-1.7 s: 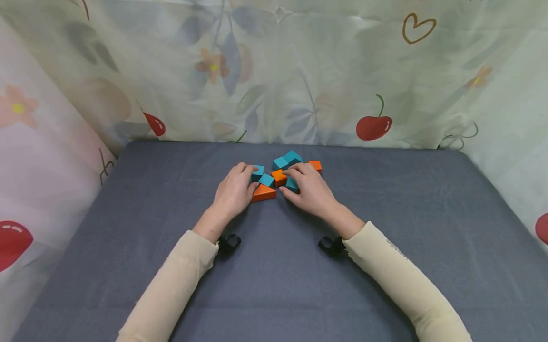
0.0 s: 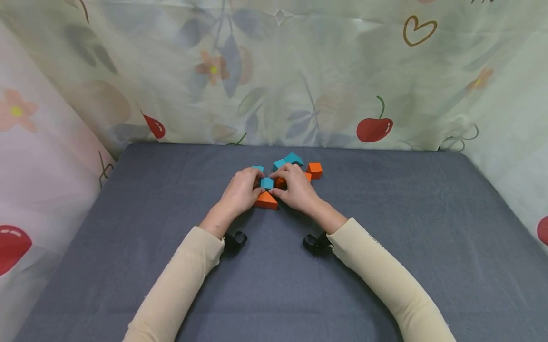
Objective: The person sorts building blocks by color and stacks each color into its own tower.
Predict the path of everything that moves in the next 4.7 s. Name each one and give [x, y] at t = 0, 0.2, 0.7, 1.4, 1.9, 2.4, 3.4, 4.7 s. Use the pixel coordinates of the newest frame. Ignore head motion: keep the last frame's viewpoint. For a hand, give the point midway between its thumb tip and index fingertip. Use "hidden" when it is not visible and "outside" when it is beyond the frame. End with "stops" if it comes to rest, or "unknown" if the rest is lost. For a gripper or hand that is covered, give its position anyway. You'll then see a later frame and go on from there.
blue cube block: [267, 184] [266, 182] [263, 180] [246, 194] [236, 204] [229, 212] stops
left hand: [265, 183] [264, 180] [261, 178] [246, 191] [237, 202] [229, 211] stops
right hand: [270, 184] [269, 182] [265, 179] [250, 193] [241, 204] [233, 212] [234, 203] [250, 173]

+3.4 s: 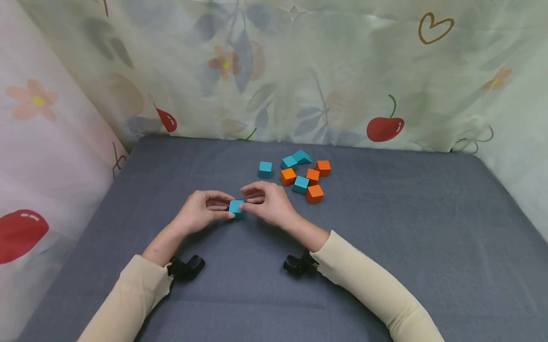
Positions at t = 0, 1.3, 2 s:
right hand: [242, 197] [258, 169] [265, 168]

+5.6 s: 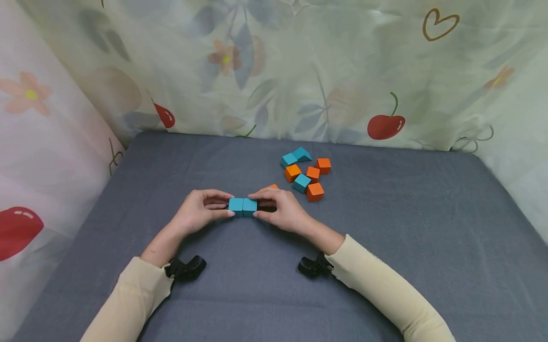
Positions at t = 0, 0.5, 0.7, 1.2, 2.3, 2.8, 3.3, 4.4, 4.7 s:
right hand: [252, 205] [266, 194] [277, 188] [297, 178] [303, 179] [301, 182] [301, 182] [297, 176] [293, 179]

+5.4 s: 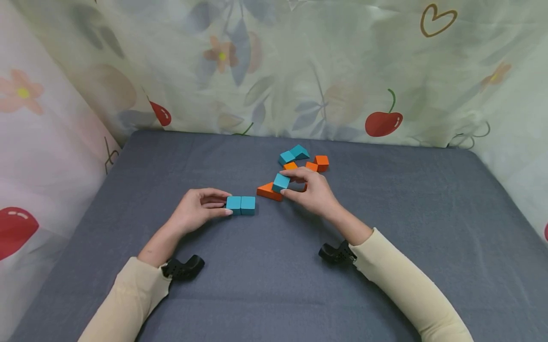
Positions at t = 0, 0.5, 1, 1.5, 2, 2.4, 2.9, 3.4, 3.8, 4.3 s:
blue cube block: [281, 183] [273, 187] [263, 189] [252, 191] [244, 195] [236, 198] stops
right hand: [280, 182] [273, 186] [263, 188] [253, 190] [245, 193] [238, 196] [234, 196] [237, 195] [248, 187] [261, 173]

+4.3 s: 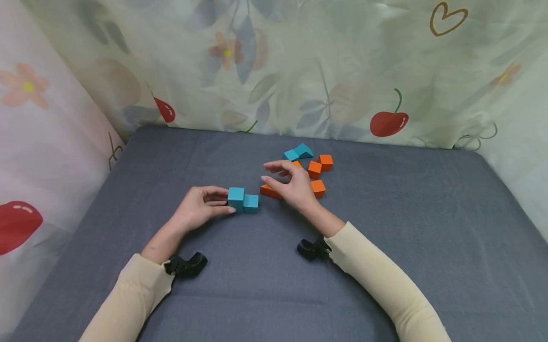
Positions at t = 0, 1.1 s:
right hand: [265, 172] [278, 156]

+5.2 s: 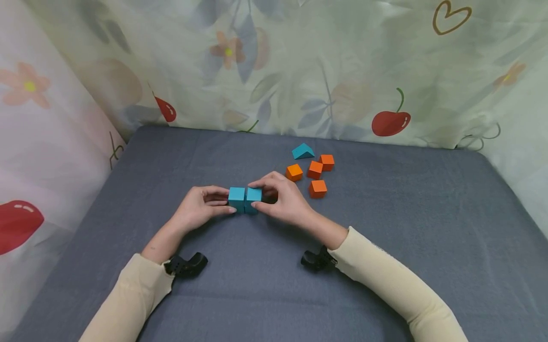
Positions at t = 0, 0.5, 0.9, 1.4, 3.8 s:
right hand: [252, 195] [250, 195] [251, 194] [263, 180] unknown

